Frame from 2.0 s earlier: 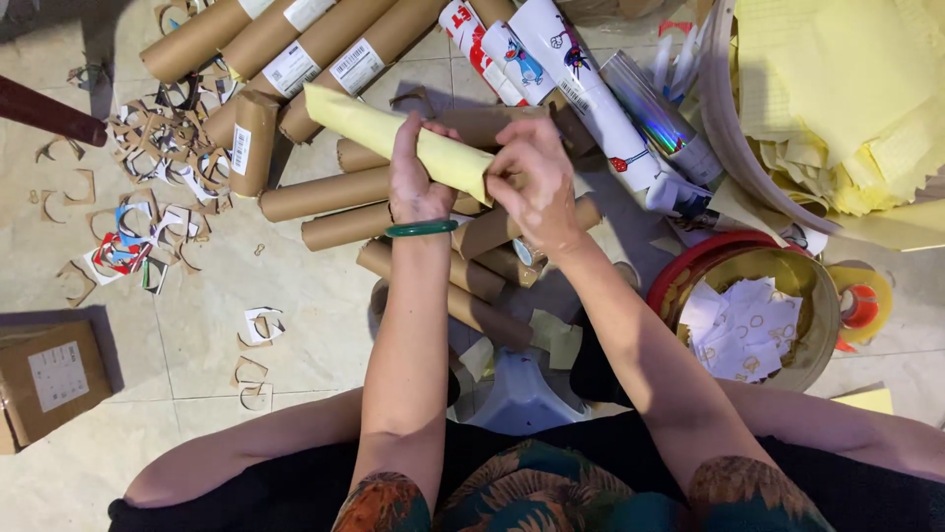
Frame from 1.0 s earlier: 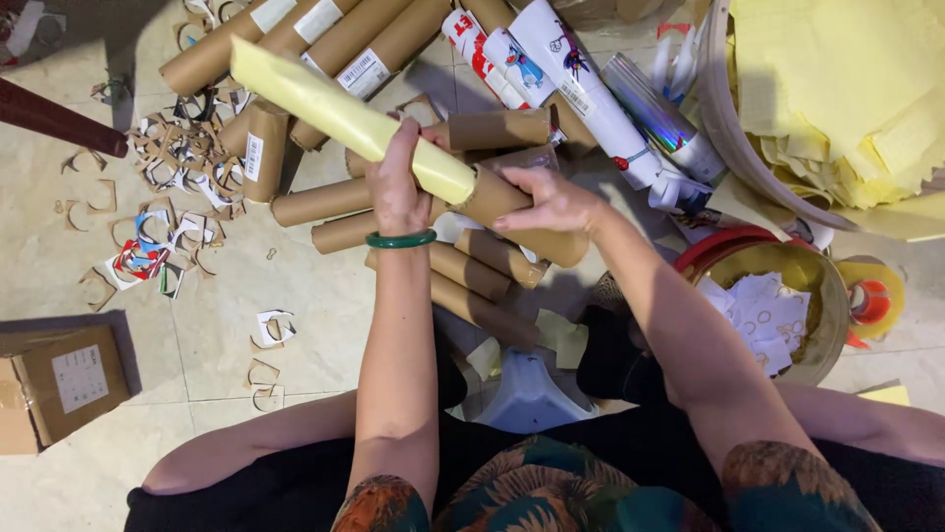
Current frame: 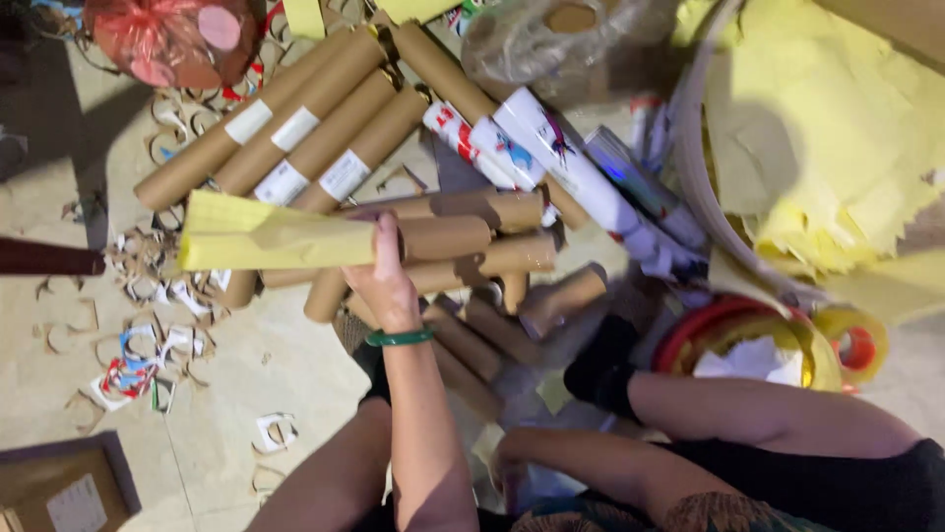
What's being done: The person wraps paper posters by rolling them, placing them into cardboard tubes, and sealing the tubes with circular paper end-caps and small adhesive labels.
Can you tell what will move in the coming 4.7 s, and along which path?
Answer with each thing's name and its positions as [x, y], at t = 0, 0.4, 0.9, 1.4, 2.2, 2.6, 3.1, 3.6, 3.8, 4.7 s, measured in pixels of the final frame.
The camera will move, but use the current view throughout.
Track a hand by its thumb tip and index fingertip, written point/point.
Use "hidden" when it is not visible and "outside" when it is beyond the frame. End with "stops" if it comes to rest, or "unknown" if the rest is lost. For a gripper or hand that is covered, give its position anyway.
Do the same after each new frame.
rolled yellow paper: [281, 236] [279, 177] [349, 183] [375, 183] [389, 167] [397, 164] [453, 170] [514, 170] [488, 152] [492, 194]
short brown cardboard tube: [437, 238] [443, 208] [508, 272] [489, 285] [502, 291] [496, 273] [520, 259] [548, 238] [527, 240] [490, 225]
pale blue plastic stool: [543, 480] [518, 416] [563, 463] [552, 490] stops
left hand: [386, 219]/[379, 218] [392, 185]/[385, 183] [469, 221]/[455, 219] [468, 229]/[460, 233] [481, 225]/[472, 220] [483, 225]/[476, 217] [495, 211]/[486, 192] [557, 262]/[527, 192] [542, 236]/[505, 180] [519, 223]/[479, 186]
right hand: [469, 439]/[467, 434] [475, 395]/[474, 392] [513, 383]/[508, 377] [527, 361]/[524, 363] [534, 333]/[521, 324] [530, 321]/[515, 280] [523, 309]/[518, 247] [534, 280]/[536, 213] [529, 288]/[533, 249] [502, 206]/[508, 187]

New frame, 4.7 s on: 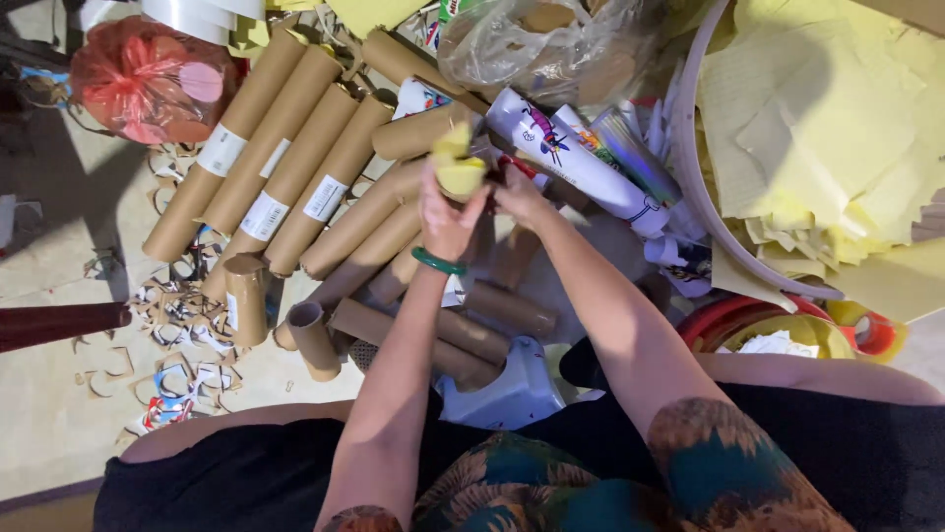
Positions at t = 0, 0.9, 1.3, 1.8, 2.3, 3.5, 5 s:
rolled yellow paper: [459, 167] [493, 253] [500, 250] [496, 241] [500, 244] hidden hidden
short brown cardboard tube: [461, 197] [488, 275] [496, 273] [493, 265] [495, 264] [415, 211] [439, 211]
white barcode label: [452, 291] [452, 291] [452, 291] [452, 291] [452, 291] [440, 286] [440, 223]
left hand: [490, 193]/[446, 160] [504, 265]/[483, 227] [512, 259]/[486, 220] [512, 257]/[482, 218] [511, 255]/[487, 221] [417, 201]/[368, 175] [454, 219]/[451, 204]
right hand: [492, 192]/[497, 174] [555, 257]/[551, 233] [498, 291]/[481, 231] [488, 245]/[504, 219] [500, 229]/[508, 224] [462, 282]/[456, 275] [478, 239]/[477, 239]

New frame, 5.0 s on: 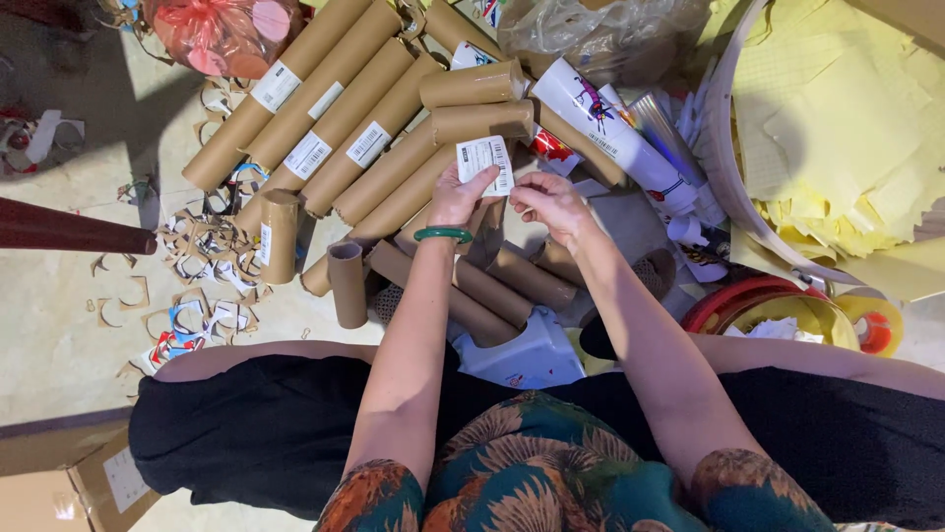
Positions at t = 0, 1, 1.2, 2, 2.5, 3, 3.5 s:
short brown cardboard tube: [475, 219] [475, 219] [475, 219] [475, 219] [475, 219] [480, 162] [493, 179]
white barcode label: [484, 164] [515, 166] [518, 163] [534, 158] [493, 173] [490, 195] [496, 187]
white label backing paper: hidden hidden hidden [468, 139] [427, 129] stops
left hand: [493, 170]/[490, 157] [514, 174]/[514, 167] [511, 174]/[513, 168] [434, 153]/[436, 157] [524, 233]/[526, 209] [473, 223]/[466, 187] [494, 228]/[477, 198]
right hand: [513, 192]/[512, 192] [523, 171]/[521, 170] [524, 173]/[522, 171] [576, 162]/[573, 160] [515, 179]/[511, 169] [505, 205]/[504, 193] [503, 192]/[517, 177]

